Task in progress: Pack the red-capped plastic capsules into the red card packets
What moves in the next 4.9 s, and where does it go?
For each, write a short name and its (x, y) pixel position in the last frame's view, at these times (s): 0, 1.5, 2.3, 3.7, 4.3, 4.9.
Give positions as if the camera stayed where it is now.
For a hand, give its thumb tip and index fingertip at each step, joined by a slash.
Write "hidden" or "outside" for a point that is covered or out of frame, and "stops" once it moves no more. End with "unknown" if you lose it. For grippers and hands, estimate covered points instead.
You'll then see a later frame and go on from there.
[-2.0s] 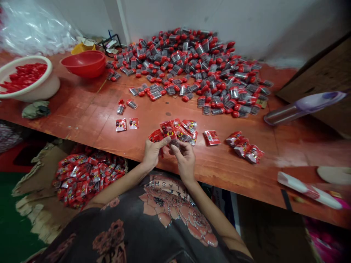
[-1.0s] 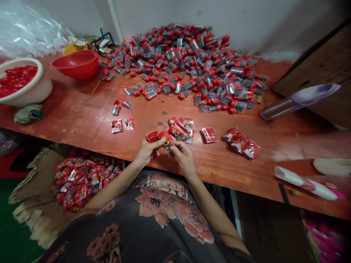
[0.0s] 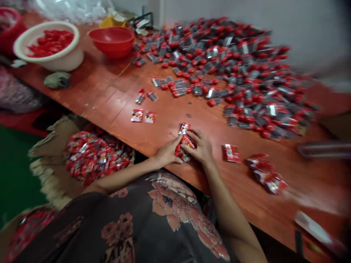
stack of red card packets: (178, 150) (103, 162) (166, 124) (171, 121) (174, 132) (179, 138)
bunch of packed capsules: (186, 140) (106, 164) hidden hidden hidden hidden
red-capped capsule: hidden hidden hidden (202, 134) (203, 144) (202, 148)
left hand: (184, 163)/(184, 133) (117, 158)/(116, 157) (170, 123)/(169, 120) (178, 119)/(177, 118) (183, 127)/(181, 126) (188, 137)/(186, 135)
right hand: (182, 145)/(186, 131) (118, 164)/(117, 154) (204, 95)/(211, 86) (199, 136)/(202, 128) (201, 144)/(205, 138) (205, 145)/(209, 142)

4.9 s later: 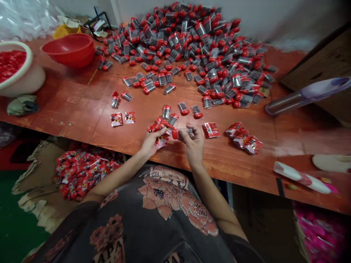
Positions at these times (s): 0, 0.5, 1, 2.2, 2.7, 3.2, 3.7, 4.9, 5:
red-capped capsule: (181, 134) (179, 136) (178, 138) (179, 139) (176, 142) (176, 140) (179, 140) (175, 139) (173, 139)
left hand: (167, 128)/(164, 126) (166, 130)/(162, 127) (165, 128)/(162, 126) (164, 130)/(161, 129) (160, 127)/(159, 128) (160, 127)/(159, 131) (160, 128)/(159, 132) (166, 137)/(162, 134) (167, 139)/(162, 136)
right hand: (182, 131)/(186, 127) (180, 134)/(184, 131) (179, 134)/(183, 131) (179, 136)/(183, 131) (177, 137)/(180, 132) (178, 136)/(181, 133) (181, 136)/(184, 132) (177, 138)/(182, 136) (176, 139)/(180, 137)

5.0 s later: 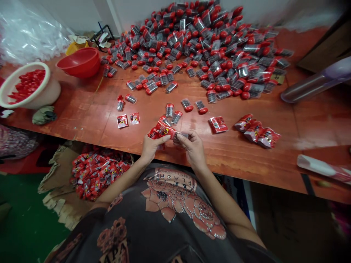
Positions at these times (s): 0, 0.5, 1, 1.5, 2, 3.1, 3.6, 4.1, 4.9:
stack of red card packets: (157, 131) (159, 132) (156, 130) (157, 131) (156, 139) (150, 133) (154, 132) (152, 128) (158, 131)
red-capped capsule: (177, 136) (171, 132) (169, 135) (171, 134) (182, 136) hidden hidden (183, 133) (183, 133)
red-capped capsule: (177, 117) (177, 117) (177, 117) (177, 117) (177, 117) (176, 116) (171, 129) (169, 129) (167, 130)
left hand: (170, 136)/(165, 133) (171, 137)/(167, 134) (170, 135)/(165, 132) (170, 134)/(167, 133) (162, 135)/(161, 128) (153, 125)/(151, 125) (158, 123)/(156, 123) (162, 124)/(158, 124) (170, 133)/(167, 129)
right hand: (179, 135)/(184, 133) (172, 141)/(174, 132) (172, 144)/(170, 132) (174, 139)/(174, 133) (185, 139)/(187, 136) (173, 121)/(174, 113) (170, 133)/(169, 121) unknown

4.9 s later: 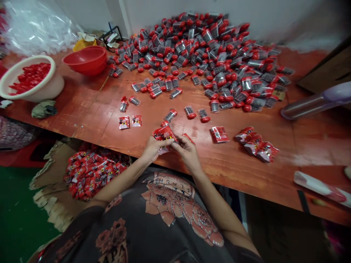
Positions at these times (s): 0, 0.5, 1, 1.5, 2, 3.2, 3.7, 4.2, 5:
stack of red card packets: (161, 136) (158, 142) (155, 140) (147, 137) (152, 139) (159, 138) (163, 144) (160, 141) (143, 133)
red-capped capsule: (169, 136) (189, 133) stops
red-capped capsule: (166, 127) (166, 127) (166, 127) (169, 129) (169, 137) (170, 134) (169, 139) (174, 138) hidden
red-capped capsule: (171, 115) (171, 115) (171, 115) (171, 115) (171, 115) (171, 115) (171, 115) (171, 115) (166, 124)
left hand: (173, 139)/(170, 135) (165, 141)/(165, 133) (162, 138)/(158, 133) (152, 132)/(151, 131) (157, 130)/(156, 132) (171, 141)/(168, 136) (173, 143)/(171, 140) (167, 139)/(164, 134) (149, 128)/(147, 130)
right hand: (173, 143)/(173, 133) (191, 135)/(193, 131) (167, 140)/(161, 133) (167, 132)/(166, 125) (169, 143)/(168, 131) (172, 144)/(172, 131) (173, 144)/(173, 139) (173, 140)/(172, 131) (164, 129)/(165, 119)

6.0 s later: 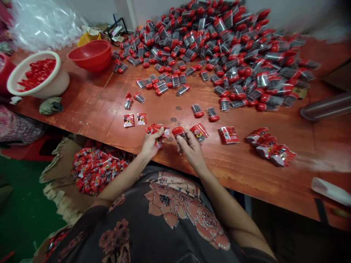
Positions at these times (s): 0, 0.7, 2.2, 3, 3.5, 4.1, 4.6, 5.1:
stack of red card packets: (157, 133) (156, 133) (162, 132) (169, 133) (164, 133) (157, 130) (155, 131) (154, 129)
red-capped capsule: (180, 135) (181, 135) (177, 137) (183, 133) (189, 127) (188, 131) stops
red-capped capsule: (197, 111) (197, 111) (197, 111) (197, 111) (197, 111) (194, 114) (171, 130) (170, 133)
left hand: (165, 127)/(162, 126) (166, 129)/(163, 131) (176, 139)/(170, 128) (181, 139)/(177, 138) (170, 131)/(167, 124) (163, 121)/(161, 121) (160, 122)/(157, 123) (163, 122)/(160, 123)
right hand: (179, 136)/(177, 132) (180, 136)/(177, 128) (177, 143)/(178, 133) (179, 141)/(178, 130) (182, 136)/(183, 127) (195, 111)/(189, 109) (172, 137)/(169, 124) (174, 140)/(170, 127)

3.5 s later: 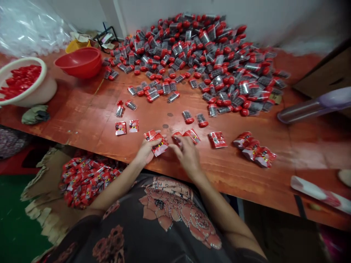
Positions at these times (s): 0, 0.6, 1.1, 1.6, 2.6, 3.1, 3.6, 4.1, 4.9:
stack of red card packets: (156, 142) (149, 139) (147, 139) (146, 138) (148, 139) (152, 145) (150, 144) stops
red-capped capsule: (188, 117) (185, 121) (162, 140) (162, 143) (167, 149) (168, 148) (170, 148) (171, 148) (164, 148)
left hand: (162, 139)/(159, 132) (155, 130)/(152, 130) (152, 130)/(149, 132) (155, 132)/(152, 133) (157, 134)/(153, 133) (159, 139)/(156, 138) (160, 139)/(156, 141) (159, 139)/(156, 141) (162, 148)/(156, 142)
right hand: (173, 144)/(174, 135) (185, 118)/(180, 117) (164, 146)/(161, 133) (165, 149)/(161, 136) (169, 154)/(164, 141) (171, 150)/(166, 142) (173, 151)/(168, 144) (172, 152)/(168, 144) (169, 152)/(166, 144)

